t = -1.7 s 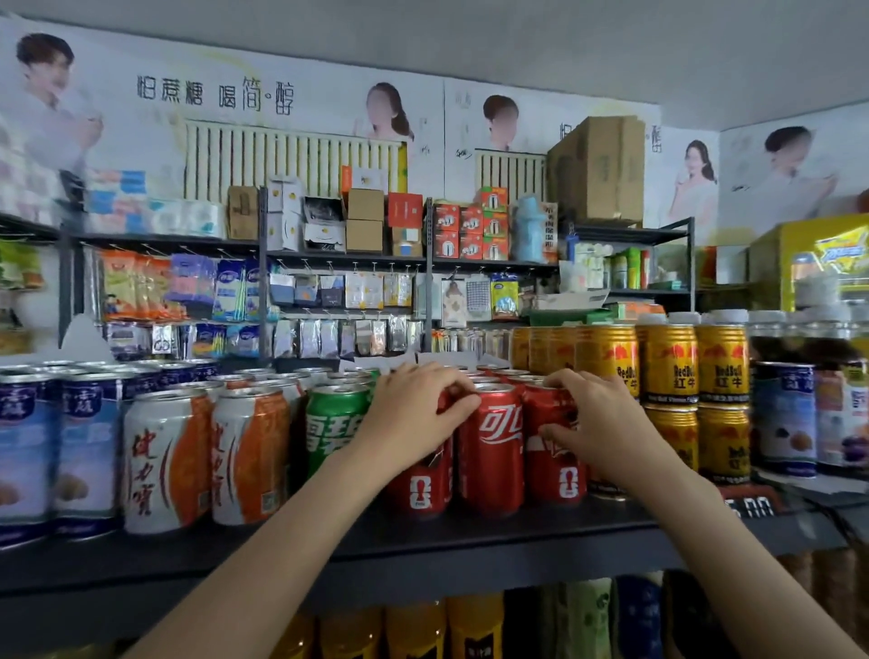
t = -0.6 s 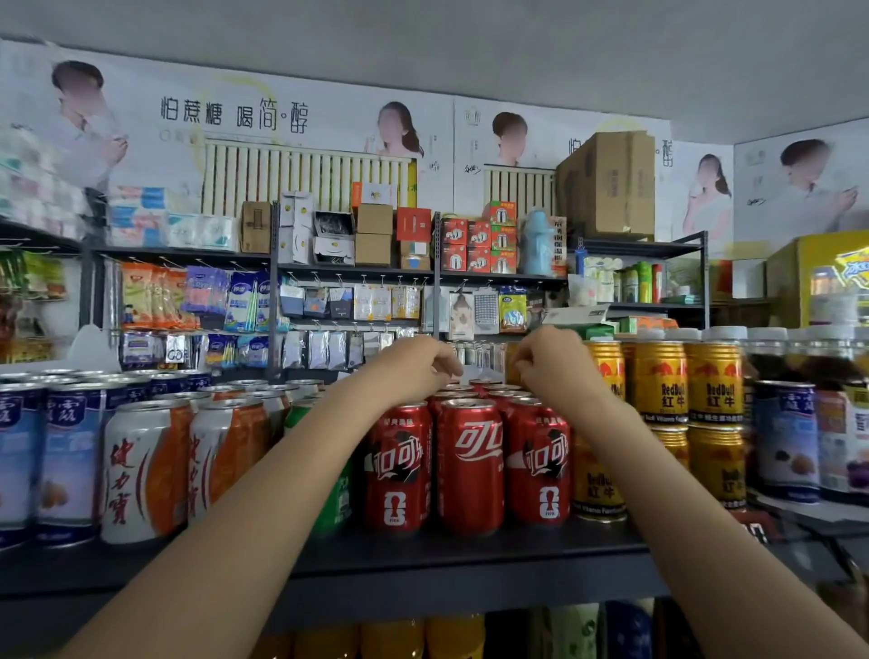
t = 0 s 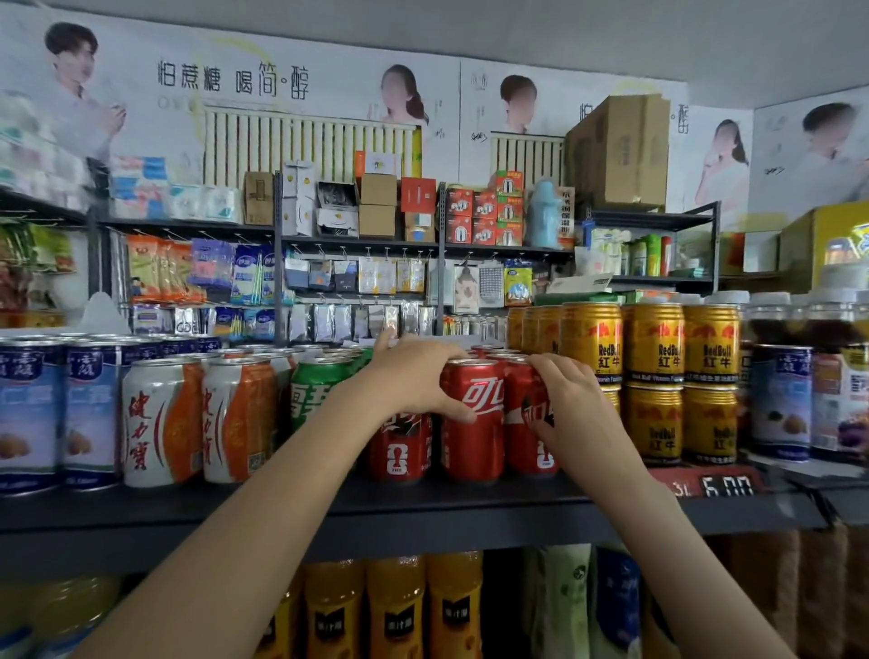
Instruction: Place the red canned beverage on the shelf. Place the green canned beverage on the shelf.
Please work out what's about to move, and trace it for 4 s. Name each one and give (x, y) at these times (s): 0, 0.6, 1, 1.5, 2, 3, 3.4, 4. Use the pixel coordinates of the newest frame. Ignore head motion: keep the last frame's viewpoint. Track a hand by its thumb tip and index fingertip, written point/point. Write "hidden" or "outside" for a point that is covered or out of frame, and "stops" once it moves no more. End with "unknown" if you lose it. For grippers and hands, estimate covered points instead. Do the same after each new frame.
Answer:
green Sprite can: (318, 401) (318, 401) (318, 401) (318, 401) (317, 458) (305, 424) (313, 420) (319, 419)
left hand: (483, 413)/(473, 354) (479, 419)/(465, 361) (494, 427)/(484, 353) (500, 429)/(483, 330) (393, 430)/(392, 344) (357, 405)/(345, 350) (361, 402)/(362, 342) (306, 413)/(299, 322)
right hand: (531, 403)/(526, 337) (500, 362)/(504, 378) (524, 423)/(512, 347) (523, 418)/(529, 339) (453, 422)/(465, 339) (374, 408)/(394, 341) (373, 419)/(391, 335) (335, 414)/(361, 326)

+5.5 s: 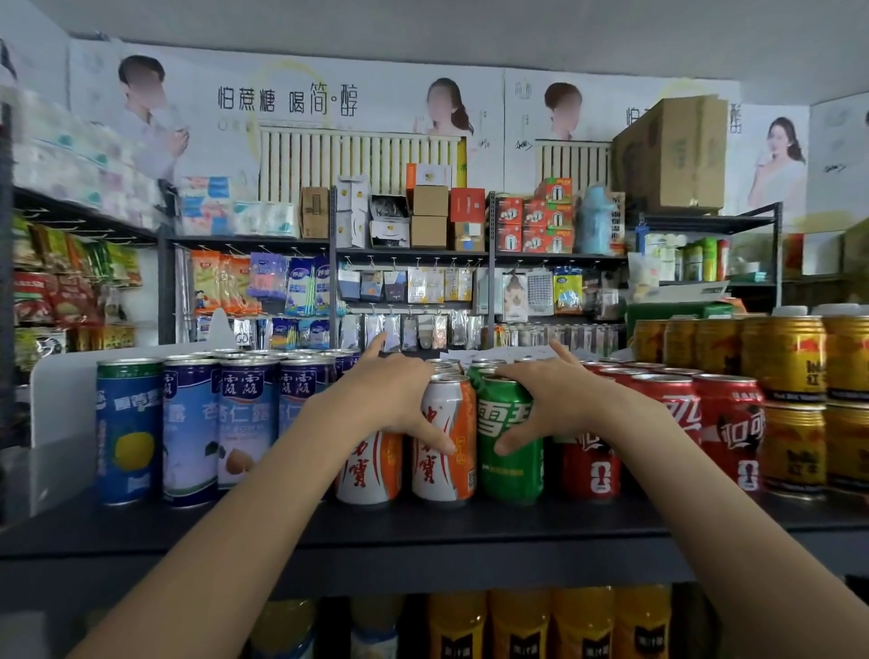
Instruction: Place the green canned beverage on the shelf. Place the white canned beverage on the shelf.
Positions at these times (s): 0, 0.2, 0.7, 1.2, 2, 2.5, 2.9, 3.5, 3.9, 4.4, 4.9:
green Sprite can: (511, 440) (511, 441) (511, 441) (511, 441) (511, 441) (507, 440) (495, 448) (462, 457) stops
left hand: (461, 447)/(429, 397) (470, 403)/(451, 349) (435, 341)/(448, 341) (427, 349)/(434, 357) (440, 356)/(442, 357) (464, 437)/(473, 379) (466, 486)/(463, 371) (362, 493)/(339, 395) (346, 433)/(326, 374) (356, 372)/(352, 369) (360, 368)/(359, 361)
right hand: (485, 443)/(484, 371) (491, 395)/(495, 339) (480, 339)/(475, 340) (483, 355)/(483, 346) (477, 345)/(468, 349) (497, 453)/(479, 389) (495, 487)/(480, 381) (432, 480)/(424, 403) (420, 418)/(418, 364) (386, 365)/(370, 370) (396, 371)/(391, 373)

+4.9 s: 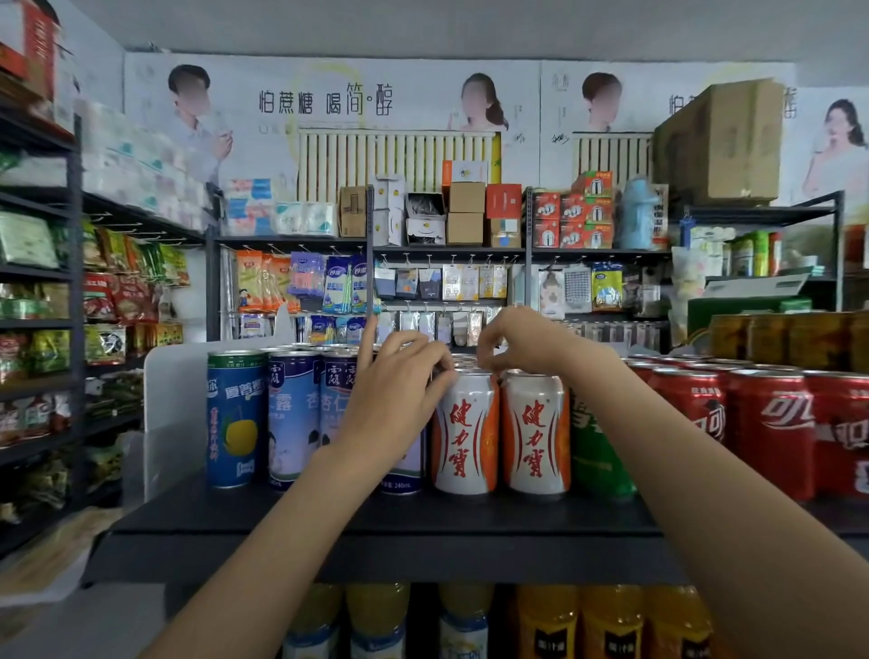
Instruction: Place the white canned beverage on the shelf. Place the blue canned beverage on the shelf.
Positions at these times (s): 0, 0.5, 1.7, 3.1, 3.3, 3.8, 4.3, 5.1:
left hand: (462, 360)/(456, 353) (492, 459)/(454, 349) (493, 488)/(462, 373) (520, 426)/(488, 339) (514, 431)/(492, 341) (361, 393)/(339, 323) (336, 370)/(344, 343) (347, 338)/(364, 345)
right hand: (483, 364)/(477, 365) (526, 448)/(531, 364) (530, 450)/(525, 361) (515, 427)/(517, 370) (544, 435)/(532, 363) (418, 435)/(418, 337) (406, 393)/(402, 365) (404, 344)/(392, 350)

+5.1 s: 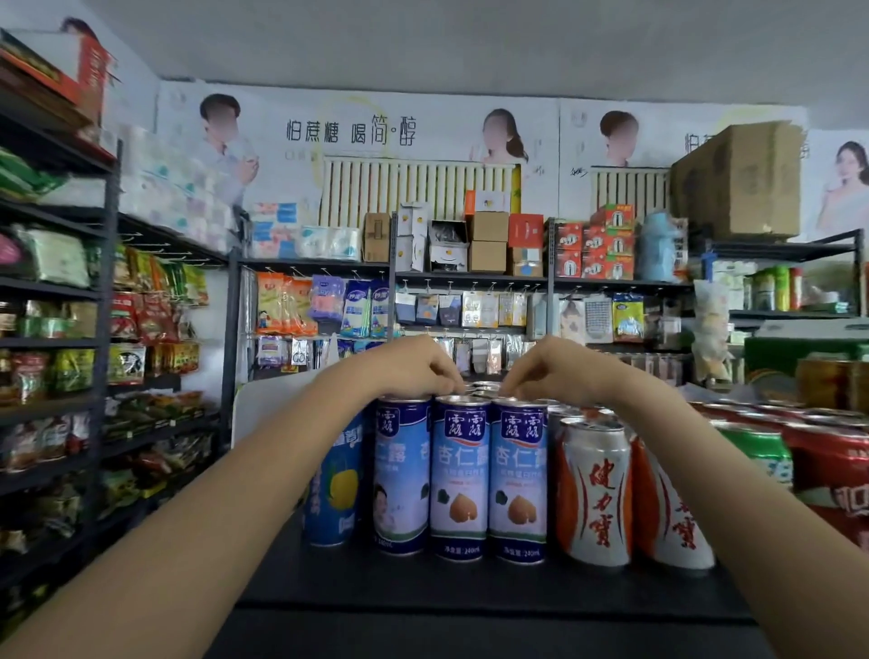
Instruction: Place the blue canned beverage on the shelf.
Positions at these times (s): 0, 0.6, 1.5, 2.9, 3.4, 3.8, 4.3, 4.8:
left hand: (456, 382)/(468, 388) (472, 392)/(480, 390) (468, 446)/(482, 396) (413, 469)/(409, 381) (404, 389)/(411, 384) (405, 403)/(397, 398) (394, 395)/(394, 392) (431, 432)/(420, 388)
right hand: (512, 389)/(497, 394) (527, 394)/(523, 396) (516, 442)/(500, 407) (438, 482)/(443, 384) (416, 388)/(406, 388) (422, 383)/(412, 388) (435, 353)/(425, 360) (459, 453)/(465, 402)

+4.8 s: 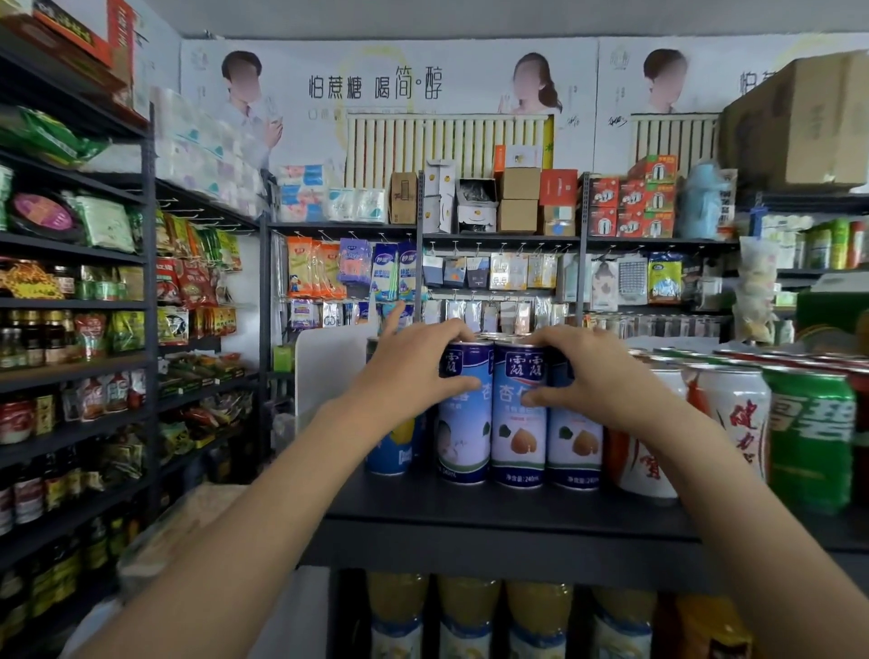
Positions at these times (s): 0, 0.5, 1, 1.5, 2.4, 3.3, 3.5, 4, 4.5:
blue can with yellow fruit picture: (391, 428) (391, 428) (391, 428) (391, 428) (391, 428) (391, 428) (391, 428) (391, 428) (404, 408)
left hand: (486, 374)/(473, 333) (485, 363)/(467, 306) (463, 407)/(469, 340) (478, 392)/(478, 329) (466, 330)/(468, 334) (515, 384)/(521, 329) (512, 379)/(510, 320) (486, 396)/(466, 314) (414, 377)/(396, 301)
right hand: (513, 393)/(517, 347) (556, 359)/(554, 299) (500, 401)/(494, 327) (499, 398)/(483, 327) (530, 404)/(494, 326) (565, 405)/(558, 354) (564, 403)/(555, 337) (568, 453)/(553, 350) (520, 439)/(522, 352)

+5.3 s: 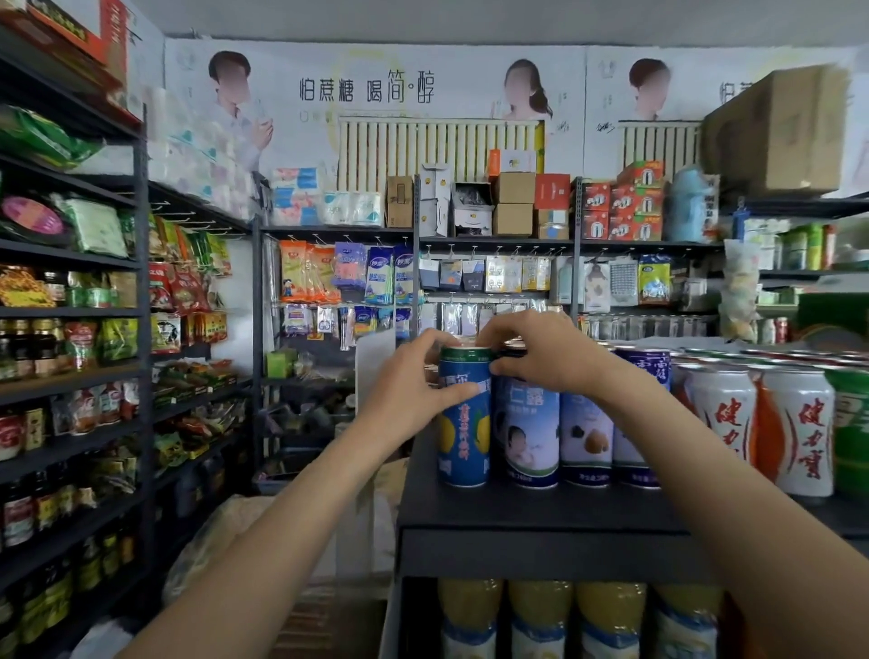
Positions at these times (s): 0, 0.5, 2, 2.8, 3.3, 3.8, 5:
blue can with yellow fruit picture: (464, 417) (478, 414) (471, 411) (433, 417) stops
left hand: (481, 384)/(465, 345) (407, 334)/(426, 322) (466, 331)/(476, 309) (449, 385)/(439, 330) (441, 379)/(425, 328) (443, 379)/(425, 331) (419, 298)/(433, 286)
right hand: (484, 359)/(473, 343) (483, 362)/(480, 343) (510, 362)/(505, 325) (471, 353)/(462, 340) (480, 361)/(485, 347) (479, 360)/(482, 350) (473, 312)/(470, 316)

